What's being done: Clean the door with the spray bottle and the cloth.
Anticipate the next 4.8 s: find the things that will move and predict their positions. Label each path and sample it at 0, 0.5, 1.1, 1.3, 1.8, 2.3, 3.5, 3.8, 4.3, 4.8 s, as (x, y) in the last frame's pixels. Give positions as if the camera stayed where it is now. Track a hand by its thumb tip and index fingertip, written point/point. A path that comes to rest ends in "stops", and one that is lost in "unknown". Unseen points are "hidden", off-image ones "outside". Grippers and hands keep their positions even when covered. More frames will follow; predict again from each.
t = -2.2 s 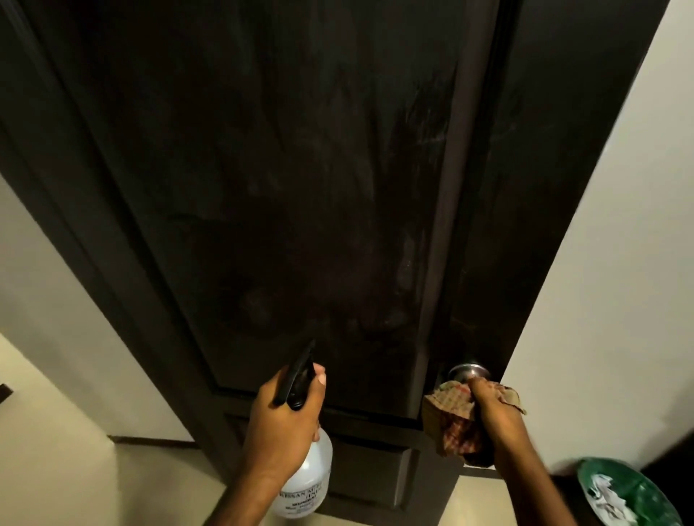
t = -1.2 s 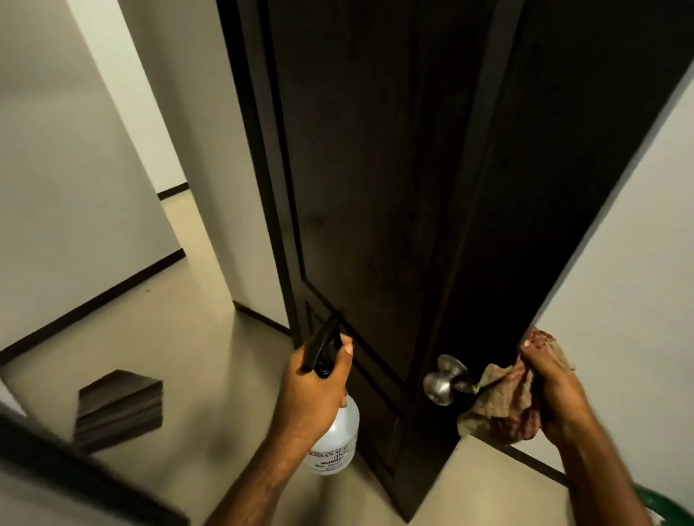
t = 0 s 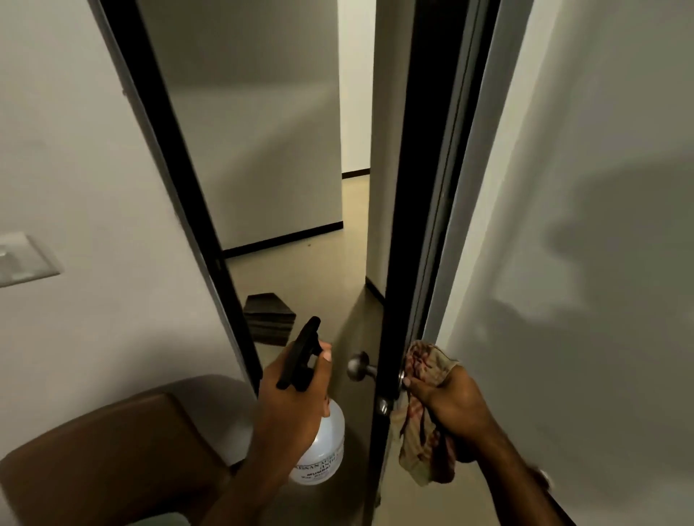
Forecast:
white spray bottle with black trigger: (318, 423) (263, 424) (238, 326) (230, 315) (253, 268) (288, 169) outside outside (281, 14) (281, 30)
red checked cloth: (425, 412) (334, 376) (278, 316) (268, 305) (264, 281) (330, 194) (406, 1) outside outside outside
dark wooden door: (434, 217) (369, 203) (341, 180) (336, 179) (331, 173) (333, 148) stops
left hand: (325, 353)/(330, 360) (266, 360)/(268, 370) (238, 274)/(240, 275) (228, 263)/(228, 263) (250, 230)/(249, 230) (288, 128)/(293, 132) outside outside outside outside
right hand: (406, 382)/(410, 374) (312, 364)/(332, 345) (248, 314)/(264, 304) (239, 303)/(258, 304) (265, 278)/(265, 285) (332, 184)/(328, 175) (400, 14)/outside outside outside outside

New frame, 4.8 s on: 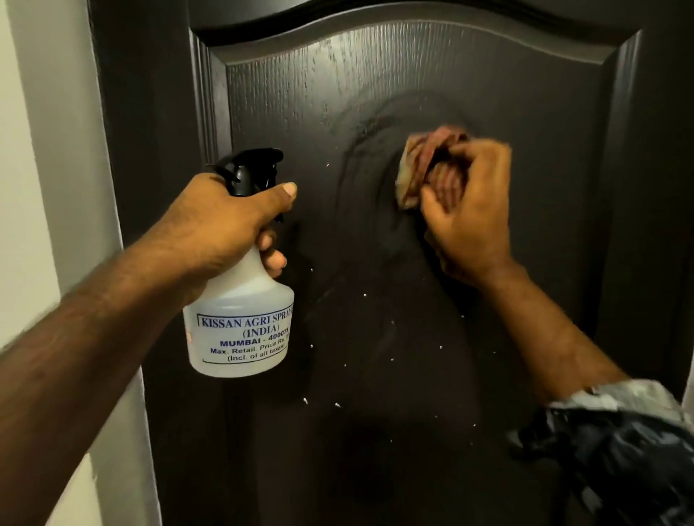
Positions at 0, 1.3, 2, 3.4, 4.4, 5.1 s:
white spray bottle with black trigger: (241, 280) (251, 306) (302, 351) (322, 364) (195, 448) (289, 419)
red checked cloth: (434, 174) (302, 239) (472, 159) (371, 369) (293, 480) (344, 454)
left hand: (293, 188)/(289, 204) (275, 216)/(274, 247) (334, 267)/(329, 304) (351, 285)/(346, 318) (230, 362)/(223, 393) (321, 343)/(324, 358)
right hand: (432, 192)/(455, 158) (311, 259)/(307, 232) (475, 173)/(488, 145) (363, 404)/(363, 385) (313, 517)/(296, 491) (353, 490)/(349, 469)

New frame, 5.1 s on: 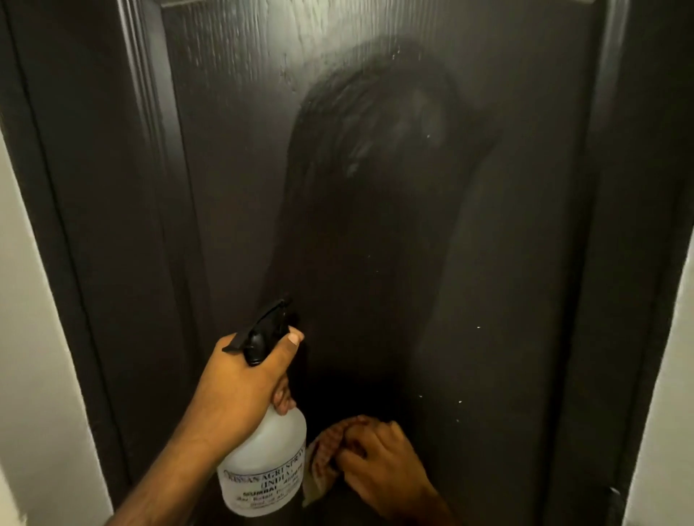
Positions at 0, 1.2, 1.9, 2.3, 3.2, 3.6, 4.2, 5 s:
white spray bottle with black trigger: (264, 428) (363, 486) (315, 492) (330, 514) (329, 494) (281, 488) (192, 486) outside
red checked cloth: (331, 450) (450, 445) (384, 421) (432, 491) (410, 466) (439, 364) (278, 127) (325, 246)
left hand: (296, 335)/(301, 352) (400, 398)/(394, 413) (326, 395)/(336, 393) (344, 417)/(353, 413) (337, 396)/(349, 397) (293, 396)/(299, 397) (204, 388)/(210, 387) (202, 434)/(208, 452)
right hand: (342, 488)/(337, 467) (462, 458)/(458, 445) (393, 431)/(393, 423) (449, 499)/(442, 489) (423, 484)/(419, 461) (447, 372)/(454, 356) (299, 149)/(299, 129) (335, 263)/(337, 244)

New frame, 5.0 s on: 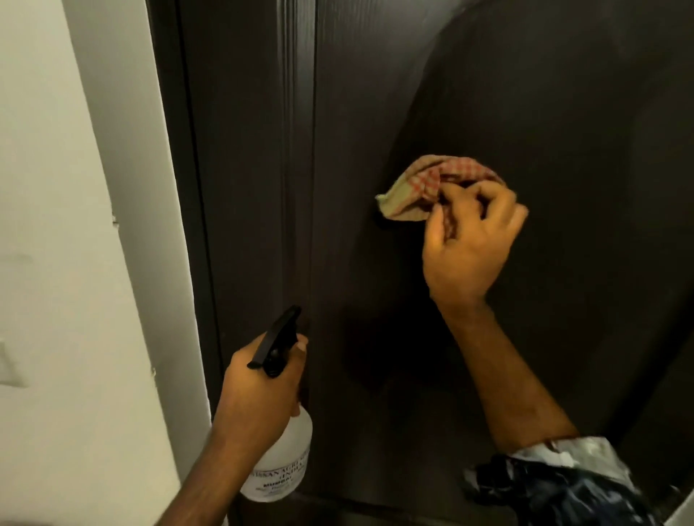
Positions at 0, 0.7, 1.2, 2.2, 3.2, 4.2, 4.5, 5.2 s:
white spray bottle with black trigger: (278, 432) (220, 409) hidden hidden hidden (194, 352) (165, 439) (166, 477)
red checked cloth: (436, 187) (221, 62) hidden hidden hidden (248, 214) (240, 318) (232, 407)
left hand: (299, 342)/(302, 358) (233, 331)/(232, 340) unknown
right hand: (443, 207)/(448, 186) (246, 88)/(241, 68) unknown

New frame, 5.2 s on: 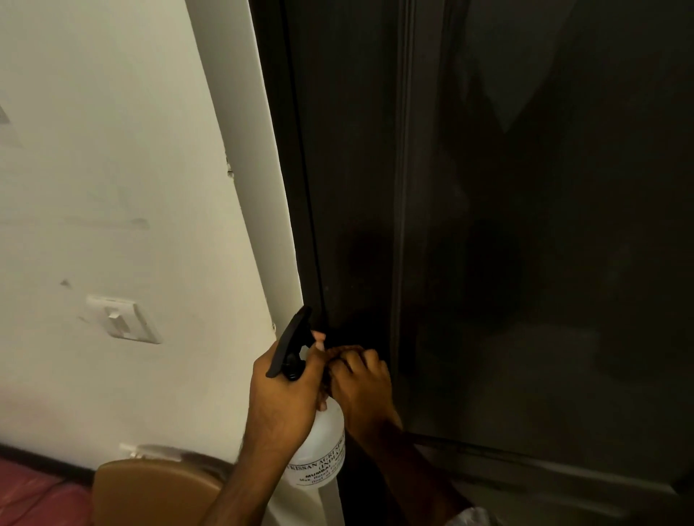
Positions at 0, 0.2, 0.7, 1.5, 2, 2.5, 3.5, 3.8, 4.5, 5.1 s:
white spray bottle with black trigger: (314, 423) (308, 424) (276, 437) (313, 420) (292, 409) (293, 427) (319, 466) (308, 480) (305, 479) (307, 497)
red checked cloth: (339, 356) (356, 381) (351, 393) (349, 373) (331, 321) (343, 313) (348, 426) (334, 445) (333, 439) (336, 458)
left hand: (312, 340)/(320, 345) (315, 342)/(321, 347) (289, 360)/(295, 363) (322, 346)/(324, 355) (302, 336)/(304, 338) (301, 354)/(304, 343) (333, 411)/(329, 421) (319, 438)/(313, 435) (316, 427)/(308, 401) (319, 439)/(305, 416)
right hand: (330, 383)/(334, 367) (373, 381)/(377, 379) (372, 379)/(357, 377) (348, 384)/(339, 376) (333, 335)/(329, 313) (342, 312)/(348, 297) (370, 400)/(372, 401) (350, 401)/(354, 373) (352, 404)/(356, 380) (346, 386)/(367, 381)

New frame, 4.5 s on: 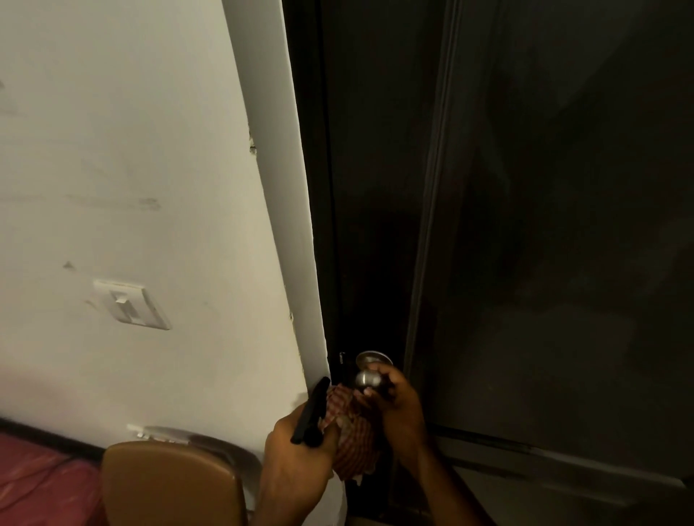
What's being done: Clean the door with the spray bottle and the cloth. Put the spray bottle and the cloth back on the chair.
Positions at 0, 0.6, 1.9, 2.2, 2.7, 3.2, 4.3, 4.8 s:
white spray bottle with black trigger: (323, 472) (326, 491) outside outside outside outside outside outside
red checked cloth: (351, 432) (355, 451) outside outside outside outside outside outside
left hand: (334, 419)/(324, 393) (338, 433)/(322, 408) outside outside outside outside outside outside
right hand: (366, 394)/(370, 370) (362, 377)/(382, 371) (329, 524)/(308, 517) outside outside outside outside outside

